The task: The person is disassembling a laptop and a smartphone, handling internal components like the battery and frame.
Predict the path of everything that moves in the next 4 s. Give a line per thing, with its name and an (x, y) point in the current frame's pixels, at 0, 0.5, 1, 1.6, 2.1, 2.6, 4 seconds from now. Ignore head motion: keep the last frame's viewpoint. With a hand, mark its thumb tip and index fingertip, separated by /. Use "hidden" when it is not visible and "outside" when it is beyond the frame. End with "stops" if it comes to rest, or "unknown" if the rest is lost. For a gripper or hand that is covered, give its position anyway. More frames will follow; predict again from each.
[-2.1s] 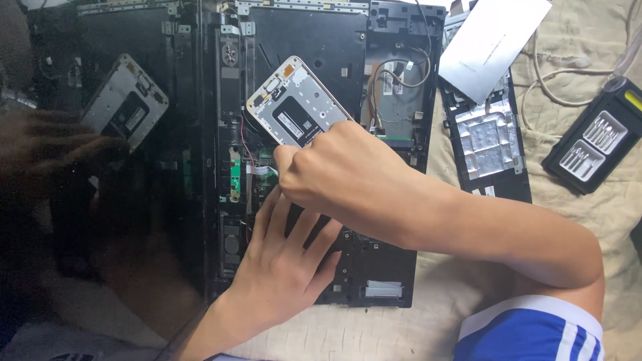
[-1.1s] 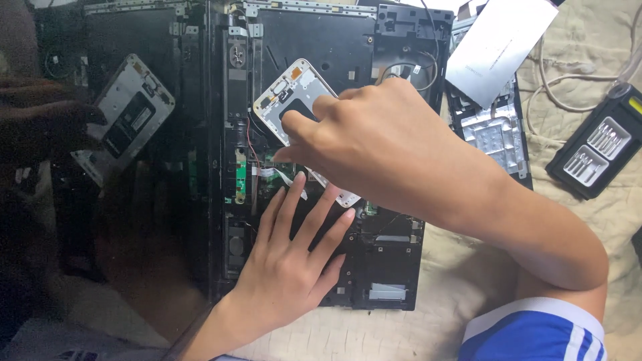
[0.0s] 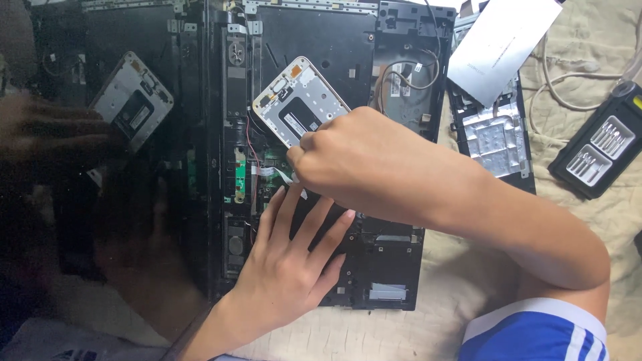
silver Samsung phone frame: (319, 128) (319, 130) (317, 124) (328, 84) (335, 106) (331, 141) (358, 157)
left hand: (338, 259)/(347, 215) (336, 258)/(345, 214) (335, 257)/(345, 213) (337, 256)/(347, 207) (339, 254)/(340, 200) (337, 243)/(315, 184) (311, 205)/(289, 165)
right hand: (322, 167)/(324, 163) (323, 171)/(328, 170) (321, 168)/(323, 161) (329, 122)/(336, 121) (324, 149)/(336, 135) (317, 177)/(333, 174) (327, 174)/(333, 173)

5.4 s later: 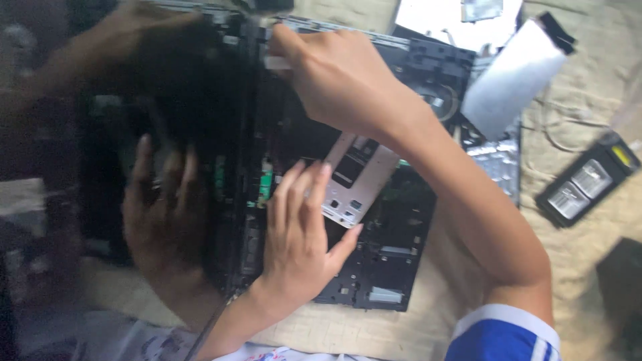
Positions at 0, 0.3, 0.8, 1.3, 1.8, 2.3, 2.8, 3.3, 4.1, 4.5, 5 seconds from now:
silver Samsung phone frame: (358, 160) (360, 160) (364, 152) (357, 154) (355, 150) (352, 154) (356, 153) (363, 149) (363, 145) stops
white precision screwdriver: (278, 63) (277, 70) (380, 67) (380, 118) (375, 114) (354, 118) (372, 127) (343, 149) (300, 183) stops
left hand: (356, 226)/(325, 169) (356, 226)/(328, 168) (356, 223)/(327, 167) (352, 220)/(346, 178) (349, 219)/(350, 177) (347, 221)/(352, 180) (341, 213)/(320, 171) (340, 208)/(306, 180) (341, 211)/(303, 162) (337, 213)/(307, 176) (341, 212)/(308, 168)
right hand: (289, 67)/(288, 47) (289, 71)/(283, 54) (345, 87)/(372, 85) (392, 134)/(387, 126) (389, 125)/(392, 120) (354, 122)/(360, 113) (379, 130)/(379, 121) (317, 169)/(325, 165) (306, 196)/(285, 168) (305, 183)/(282, 162) (314, 196)/(300, 182)

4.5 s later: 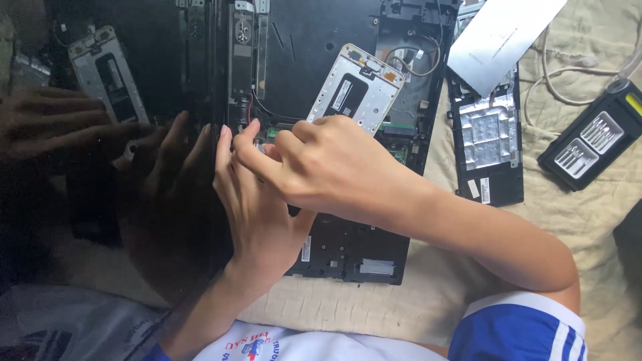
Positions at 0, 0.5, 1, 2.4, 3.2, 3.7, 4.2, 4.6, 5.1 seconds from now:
right hand: (277, 153)/(248, 130) (287, 168)/(269, 151) (277, 159)/(234, 130) (282, 156)/(246, 137) (293, 157)/(283, 138) (297, 158)/(285, 138) (288, 161)/(279, 147) (292, 160)/(279, 140) (296, 155)/(290, 143)

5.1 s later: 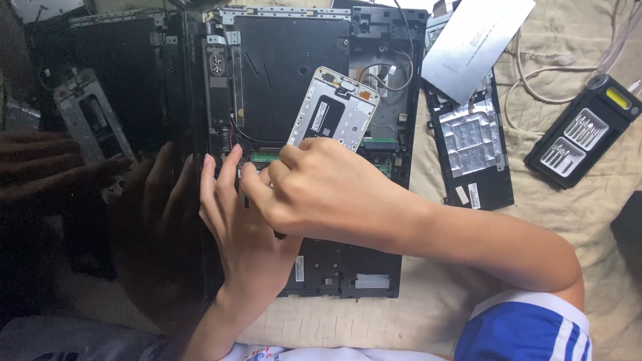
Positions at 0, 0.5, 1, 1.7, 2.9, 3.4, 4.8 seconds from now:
left hand: (311, 205)/(272, 170) (313, 207)/(276, 165) (306, 206)/(272, 171) (310, 206)/(268, 172) (297, 197)/(245, 154) (302, 200)/(245, 153) (315, 201)/(242, 155)
right hand: (274, 178)/(266, 167) (278, 177)/(264, 159) (270, 183)/(234, 151) (273, 175)/(279, 160) (285, 179)/(284, 177) (284, 180)/(282, 180) (290, 187)/(285, 165)

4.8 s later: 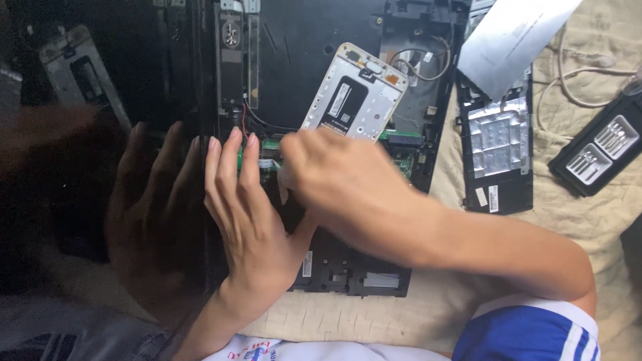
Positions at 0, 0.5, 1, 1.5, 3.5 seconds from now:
left hand: (328, 194)/(254, 142) (325, 192)/(255, 142) (307, 196)/(258, 144) (321, 199)/(258, 145) (335, 197)/(263, 149)
right hand: (303, 179)/(300, 155) (301, 170)/(305, 162) (296, 170)/(291, 165) (291, 166)/(291, 166) outside/(345, 16)

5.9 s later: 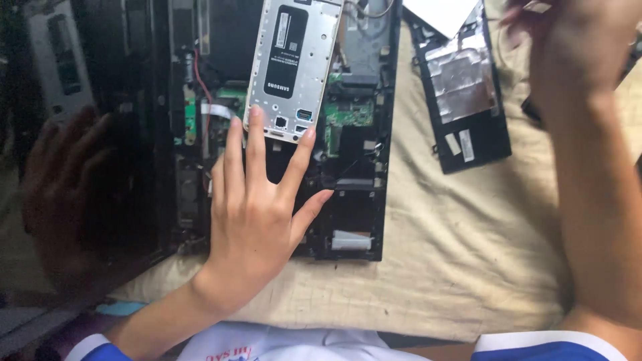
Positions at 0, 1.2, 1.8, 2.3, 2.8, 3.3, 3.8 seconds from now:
silver Samsung phone frame: (291, 55) (302, 13) (287, 32) (295, 51) (293, 52) (297, 54) (299, 54)
white precision screwdriver: hidden (448, 12) (440, 44) (414, 9) (405, 47) (414, 18) (411, 25)
left hand: (328, 190)/(311, 126) (341, 156)/(340, 86) (341, 154)/(338, 79) (344, 162)/(341, 84) (340, 165)/(316, 77) (335, 157)/(328, 93) (332, 191)/(324, 190)
right hand: outside (453, 8)/(447, 8) (428, 44)/(447, 32) (392, 18)/outside (388, 43)/(383, 26) (397, 13)/outside (404, 15)/outside

